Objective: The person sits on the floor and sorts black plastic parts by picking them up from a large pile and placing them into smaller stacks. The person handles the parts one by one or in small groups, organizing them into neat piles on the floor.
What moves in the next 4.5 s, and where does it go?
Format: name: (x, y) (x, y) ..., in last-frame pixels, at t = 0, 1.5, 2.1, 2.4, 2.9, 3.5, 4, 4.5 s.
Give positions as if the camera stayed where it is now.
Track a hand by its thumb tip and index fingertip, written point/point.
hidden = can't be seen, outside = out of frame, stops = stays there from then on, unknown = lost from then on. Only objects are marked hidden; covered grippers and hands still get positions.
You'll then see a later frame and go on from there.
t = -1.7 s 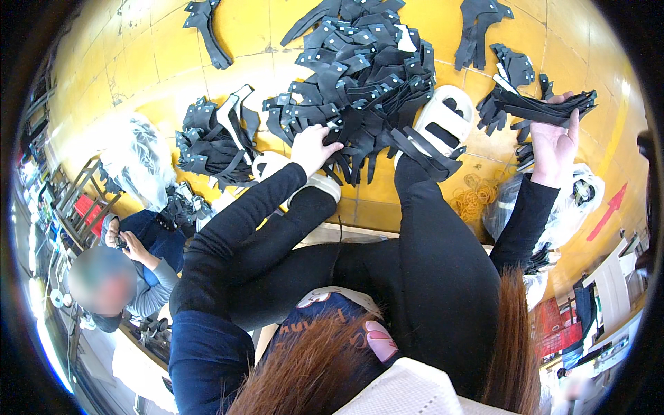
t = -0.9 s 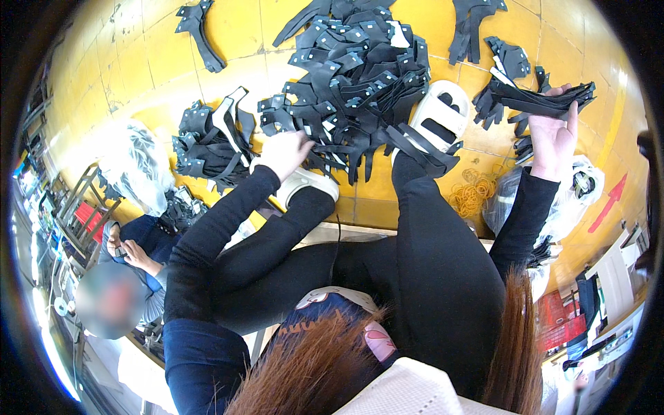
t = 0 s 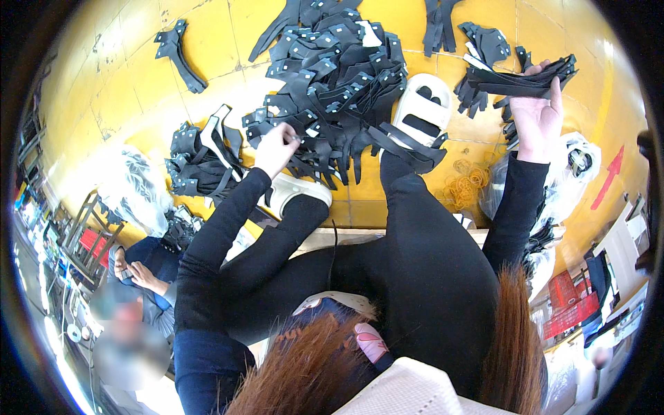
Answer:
bundle of black plastic strap parts: (523, 82) (521, 82) (519, 82) (531, 86) (537, 87) (583, 119) (586, 118) (578, 112)
black plastic strap part: hidden hidden hidden hidden hidden hidden (373, 100) (355, 99)
left hand: (297, 140)/(292, 136) (393, 113)/(398, 101) (399, 94)/(395, 90) (405, 94)/(397, 85) (395, 87)/(394, 76) (395, 80)/(390, 77) (361, 95)/(361, 89) (373, 114)/(378, 105)
right hand: (556, 82)/(552, 67) (554, 79)/(549, 69) (550, 82)/(547, 66) (559, 87)/(556, 73) (566, 89)/(561, 77) (608, 134)/(608, 120) (610, 136)/(611, 123) (605, 130)/(606, 114)

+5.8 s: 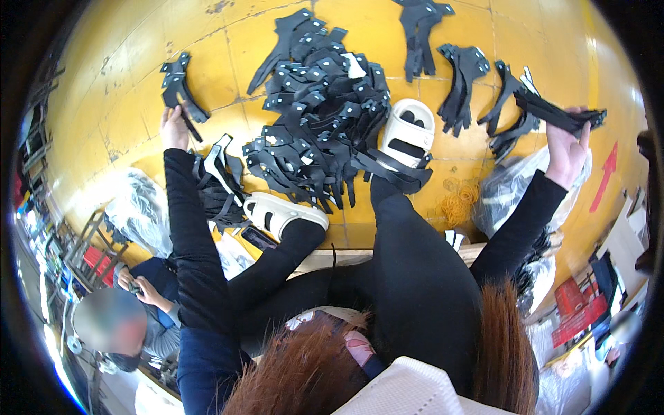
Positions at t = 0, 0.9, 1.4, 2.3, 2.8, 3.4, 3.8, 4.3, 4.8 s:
bundle of black plastic strap parts: (560, 116) (551, 110) (556, 114) (552, 115) (554, 114) (551, 110) (552, 112) (500, 88) (475, 71)
black plastic strap part: (174, 95) (181, 80) stops
black plastic strap part: hidden hidden (353, 52) (364, 95) (481, 113) (467, 100) (467, 100) (467, 100) hidden
black plastic strap part: hidden hidden hidden hidden hidden hidden (343, 72) (334, 46) (287, 44)
left hand: (177, 107)/(168, 105) (337, 80)/(340, 75) (355, 66)/(354, 59) (346, 92)/(341, 86) (480, 100)/(481, 84) (348, 87)/(345, 62) (339, 81)/(340, 64) (336, 52)/(332, 44) (276, 56)/(271, 47)
right hand: (588, 127)/(588, 112) (580, 117)/(580, 101) (584, 122)/(582, 108) (581, 123)/(578, 108) (582, 122)/(580, 108) (580, 117)/(577, 101) (579, 118)/(577, 102) (527, 84)/(517, 68) (483, 74)/(479, 64)

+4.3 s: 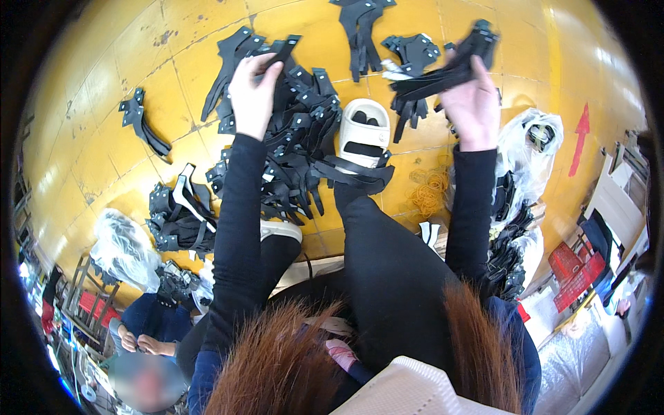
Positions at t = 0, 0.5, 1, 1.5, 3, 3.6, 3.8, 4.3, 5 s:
bundle of black plastic strap parts: (450, 72) (421, 59) (432, 60) (423, 67) (428, 86) (430, 74) (437, 74) (447, 77) (450, 77)
black plastic strap part: (275, 59) (225, 67) (273, 119) (299, 133) (412, 81) (412, 71) hidden hidden hidden
black plastic strap part: hidden hidden hidden hidden (267, 130) (270, 126) (265, 121) (244, 129) hidden
left hand: (278, 65)/(274, 57) (216, 81)/(210, 73) (291, 129)/(266, 111) (310, 132)/(313, 131) (251, 148)/(260, 144) (266, 147)/(268, 140) (265, 143)/(268, 139) (253, 138)/(239, 128) (273, 111)/(273, 104)
right hand: (480, 62)/(466, 48) (430, 61)/(425, 50) (444, 60)/(430, 50) (439, 65)/(424, 53) (453, 70)/(436, 55) (454, 64)/(432, 47) (464, 65)/(443, 49) (482, 64)/(463, 48) (479, 68)/(462, 51)

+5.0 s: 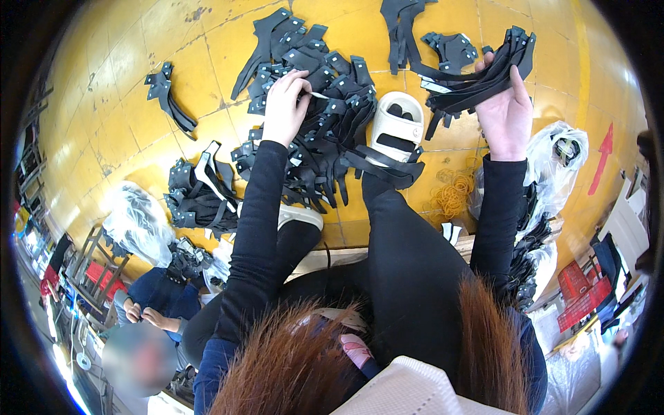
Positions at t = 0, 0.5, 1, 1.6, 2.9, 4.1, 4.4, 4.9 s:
bundle of black plastic strap parts: (488, 79) (485, 78) (486, 78) (484, 78) (483, 77) (551, 90) (560, 93) (537, 87)
black plastic strap part: hidden hidden hidden hidden hidden (374, 91) (465, 95) (446, 85)
left hand: (306, 95)/(306, 88) (302, 101)/(299, 95) (283, 99)/(275, 94) (309, 89)/(301, 79) (295, 95)/(290, 80) (369, 70)/(388, 49) (466, 97)/(485, 81) (301, 72)/(296, 62)
right hand: (516, 73)/(501, 55) (513, 72)/(497, 54) (512, 72)/(496, 54) (513, 72)/(497, 55) (513, 71)/(498, 55) (577, 95)/(571, 76) (591, 103)/(587, 84) (572, 91)/(566, 72)

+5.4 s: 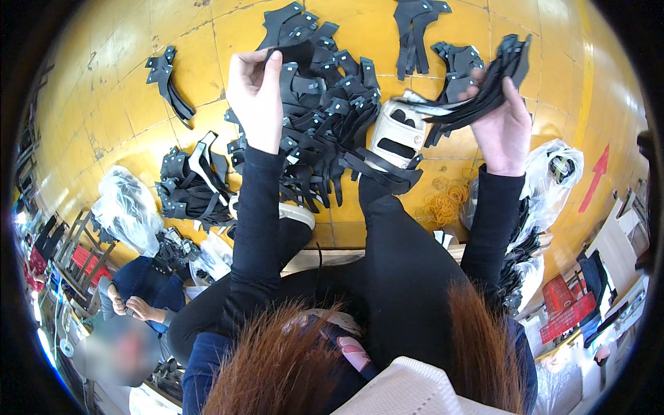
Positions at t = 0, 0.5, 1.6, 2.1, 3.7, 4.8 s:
bundle of black plastic strap parts: (488, 90) (491, 93) (526, 95) (527, 95) (537, 100) (532, 97)
black plastic strap part: (287, 54) (502, 68) (533, 82) (531, 82) (543, 89) (537, 87)
black plastic strap part: hidden hidden hidden (306, 86) (411, 20) (423, 32)
left hand: (282, 55)/(275, 57) (383, 88)/(380, 71) (300, 93)/(305, 72) (298, 97)/(304, 83) (401, 25)/(397, 0) (269, 83)/(261, 61)
right hand: (511, 85)/(488, 63) (527, 87)/(505, 62) (560, 105)/(552, 77) (559, 104)/(550, 77) (568, 110)/(562, 85) (564, 109)/(557, 84)

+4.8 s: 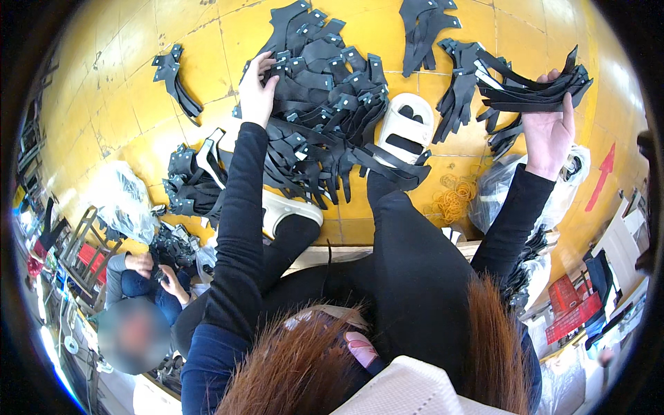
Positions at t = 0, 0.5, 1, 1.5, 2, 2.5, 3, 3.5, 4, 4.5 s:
bundle of black plastic strap parts: (539, 91) (540, 90) (536, 90) (538, 90) (532, 90) (534, 90) (511, 70) (530, 77) stops
black plastic strap part: hidden hidden hidden (280, 83) (271, 72) (209, 78) (265, 69) (303, 82) (416, 162) (404, 174)
left hand: (278, 76)/(270, 54) (365, 102)/(357, 81) (348, 102)/(348, 92) (283, 84)/(270, 77) (273, 76)/(264, 71) (214, 89)/(200, 79) (261, 81)/(250, 69) (292, 92)/(283, 76) (403, 165)/(411, 151) (386, 144)/(390, 132)
right hand: (571, 103)/(563, 78) (570, 99)/(562, 74) (567, 97)/(559, 73) (567, 98)/(559, 74) (563, 96)/(555, 73) (560, 96)/(550, 74) (511, 75)/(503, 63) (532, 79)/(526, 66) stops

